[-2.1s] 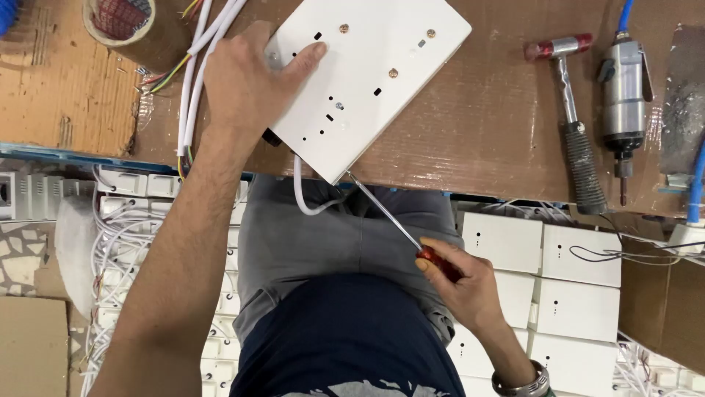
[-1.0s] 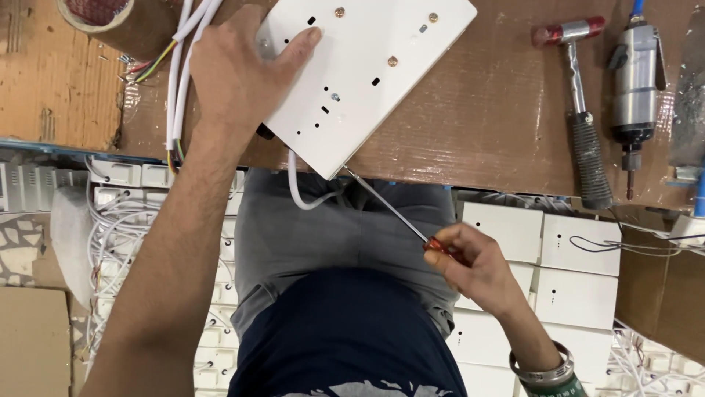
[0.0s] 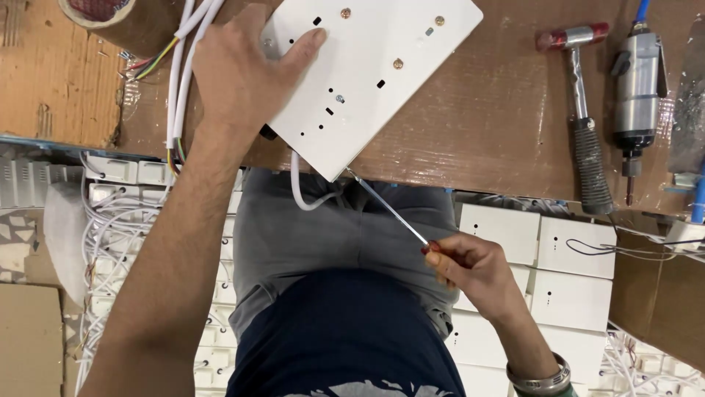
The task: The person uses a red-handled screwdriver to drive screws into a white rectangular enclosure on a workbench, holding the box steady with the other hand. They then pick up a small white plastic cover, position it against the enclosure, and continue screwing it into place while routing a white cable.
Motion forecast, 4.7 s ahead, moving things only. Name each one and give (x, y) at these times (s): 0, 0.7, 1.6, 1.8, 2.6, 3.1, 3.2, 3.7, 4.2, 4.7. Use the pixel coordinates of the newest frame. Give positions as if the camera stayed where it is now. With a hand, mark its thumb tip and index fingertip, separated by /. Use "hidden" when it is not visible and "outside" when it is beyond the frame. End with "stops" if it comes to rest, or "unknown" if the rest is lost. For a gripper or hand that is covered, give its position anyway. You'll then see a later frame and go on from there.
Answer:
red-handled screwdriver: (414, 232) (419, 224) (402, 244) (403, 240) (395, 239) (408, 233) (409, 231) (399, 240) (384, 240) (385, 250)
white rectangular enclosure with cable: (363, 66) (364, 64) (361, 58) (358, 60) (357, 60) (355, 59) (354, 56) (353, 58) (349, 58) (346, 54)
small metal screw: (349, 169) (349, 167) (340, 162) (340, 163) (336, 165) (335, 163) (335, 163) (328, 162) (328, 162) (329, 171)
left hand: (312, 33)/outside (314, 31)/outside (315, 22)/outside (310, 24)/outside (306, 20)/outside (305, 21)/outside (306, 17)/outside (306, 15)/outside (296, 12)/outside outside/(259, 52)
right hand: (429, 260)/(428, 258) (435, 254)/(435, 243) (432, 244)/(403, 280) (409, 274)/(417, 263) (412, 258)/(408, 275) (418, 258)/(418, 253) (434, 233)/(416, 261) (424, 242)/(411, 269) (394, 280)/(394, 262) (393, 281)/(393, 270)

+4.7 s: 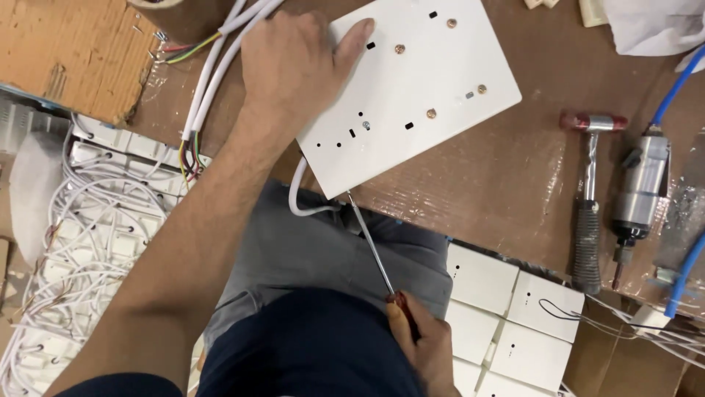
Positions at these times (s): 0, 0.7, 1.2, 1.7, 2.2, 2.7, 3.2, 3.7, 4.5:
red-handled screwdriver: (386, 278) (386, 272) (387, 277) (390, 277) (389, 264) (389, 271) (399, 263) (402, 264) (407, 267)
small metal screw: (349, 193) (348, 185) (348, 183) (348, 183) (353, 175) (359, 177) (357, 173) (356, 171) (364, 178)
left hand: (365, 26)/(313, 69) (367, 17)/(344, 1) (369, 15)/(336, 1) (371, 14)/(323, 28) (271, 92)/(251, 78) (376, 215)/(379, 222) (347, 186)/(368, 180) (348, 184)/(366, 176) (352, 189)/(367, 184)
right hand: (389, 311)/(390, 300) (388, 301)/(391, 297) (403, 289)/(387, 305) (412, 282)/(385, 300) (383, 289)/(404, 283) (380, 306)/(391, 279) (409, 301)/(399, 292) (414, 303)/(402, 289) (418, 306)/(406, 292)

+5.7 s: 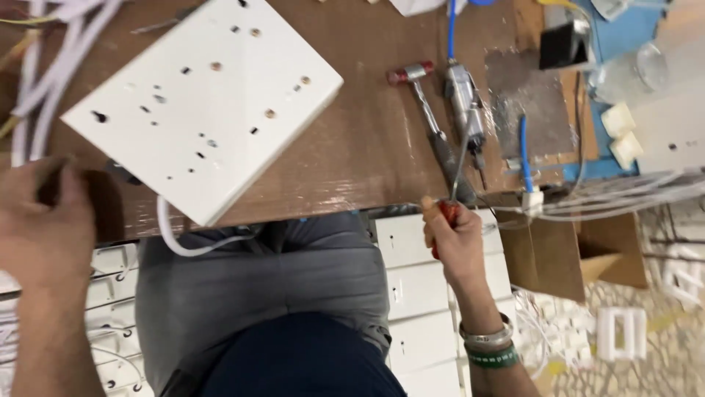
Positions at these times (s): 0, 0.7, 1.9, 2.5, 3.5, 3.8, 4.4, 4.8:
red-handled screwdriver: (457, 187) (402, 154) (405, 154) (353, 215) (316, 287) (316, 286) (303, 274) (297, 266)
small metal screw: hidden hidden hidden hidden (237, 237) (238, 235) (230, 215) (223, 205)
left hand: (69, 168)/(59, 163) outside outside (198, 277)/(203, 258) (226, 240)/(239, 231) (226, 239)/(239, 231) (229, 230)/(241, 216) (219, 218)/(232, 205)
right hand: (428, 203)/(430, 225) (380, 174)/(382, 187) (380, 173)/(383, 193) (338, 248)/(337, 244) (331, 322)/(324, 293) (332, 320)/(324, 294) (319, 307)/(314, 282) (309, 299)/(307, 279)

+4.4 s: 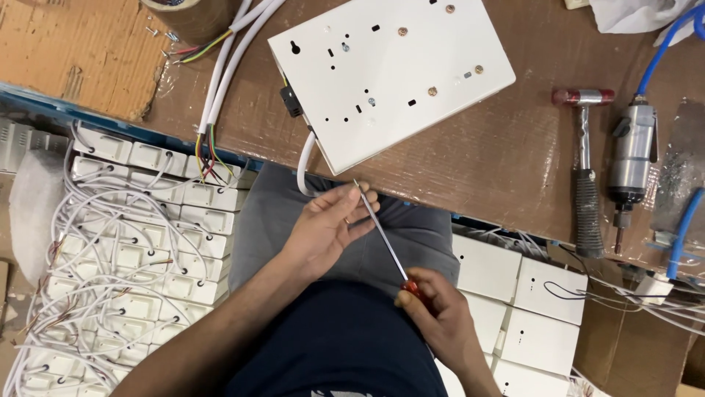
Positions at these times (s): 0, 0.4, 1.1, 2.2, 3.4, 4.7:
red-handled screwdriver: (397, 262) (395, 253) (398, 250) (407, 258) (408, 253) (416, 242)
small metal screw: (356, 183) (355, 172) (349, 169) (362, 175) stops
left hand: (352, 195)/(365, 188) (349, 182)/(362, 175) (345, 178)/(358, 174) (321, 33)/(320, 28) (317, 29)/(312, 22) (321, 28)/(314, 27)
right hand: (402, 300)/(403, 275) (396, 288)/(399, 269) (406, 300)/(423, 272) (417, 287)/(411, 295) (433, 258)/(413, 285) (423, 272)/(437, 252)

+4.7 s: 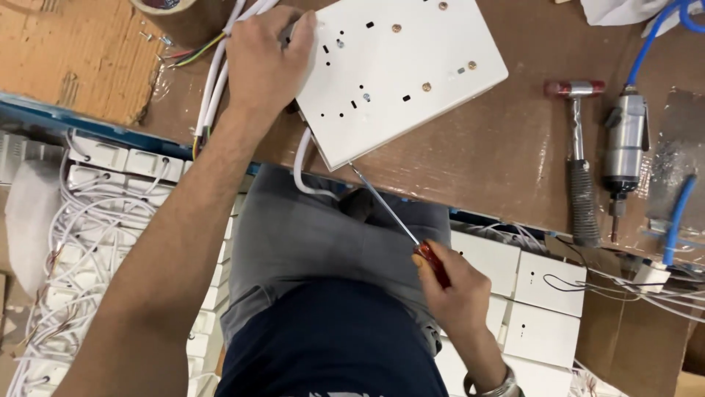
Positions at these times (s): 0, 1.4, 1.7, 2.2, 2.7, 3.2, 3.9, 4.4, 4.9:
red-handled screwdriver: (409, 233) (397, 239) (400, 238) (396, 237) (395, 246) (394, 243) (393, 240) (387, 243) (386, 243)
white rectangular enclosure with cable: (390, 68) (385, 69) (389, 69) (386, 66) (386, 66) (385, 63) (388, 62) (381, 60) (378, 57)
left hand: (307, 18)/(300, 17) (299, 20)/(295, 19) (304, 19)/(299, 24) (299, 14)/(299, 3) (298, 14)/(292, 6) (296, 9)/(288, 21) (298, 5)/(288, 23) (287, 5)/(280, 20) (282, 3)/(275, 15)
right hand: (416, 262)/(430, 241) (405, 259)/(397, 269) (402, 268)/(411, 255) (410, 262)/(402, 261) (422, 249)/(397, 269) (421, 243)/(400, 275) (393, 272)/(401, 265) (406, 255)/(397, 273) (410, 244)/(385, 267)

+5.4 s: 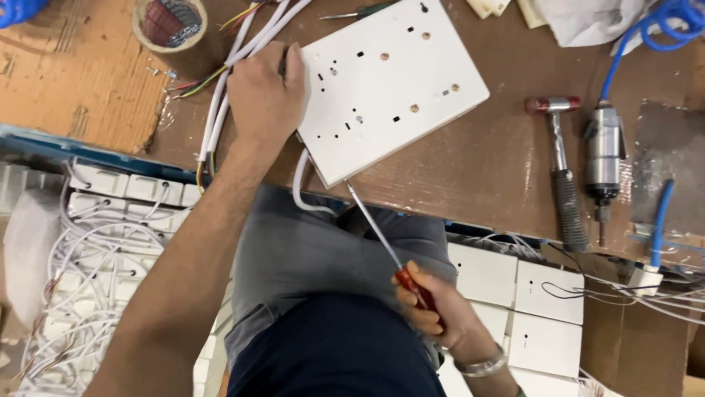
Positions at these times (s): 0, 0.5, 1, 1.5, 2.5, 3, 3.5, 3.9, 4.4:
red-handled screwdriver: (397, 260) (398, 252) (396, 266) (393, 256) (363, 234) (377, 222) (385, 232) (419, 217) (414, 229)
white rectangular enclosure with cable: (380, 92) (377, 92) (379, 95) (378, 94) (376, 74) (373, 65) (378, 63) (388, 66) (386, 69)
small metal screw: (348, 183) (347, 183) (346, 182) (344, 182) (324, 152) (327, 153) (336, 152) (366, 152) (369, 160)
left hand: (293, 51)/(290, 54) (289, 51)/(286, 65) (291, 51)/(287, 70) (290, 51)/(288, 67) (282, 12)/(269, 17) (306, 35)/(275, 9) (295, 37)/(277, 14) (306, 44)/(292, 27) (328, 49)/(306, 29)
right hand: (419, 265)/(400, 282) (415, 265)/(402, 282) (397, 283)/(396, 278) (395, 279)/(407, 267) (375, 247)/(367, 251) (380, 248)/(386, 235) (403, 236)/(386, 242) (424, 245)/(432, 231) (435, 240)/(415, 265)

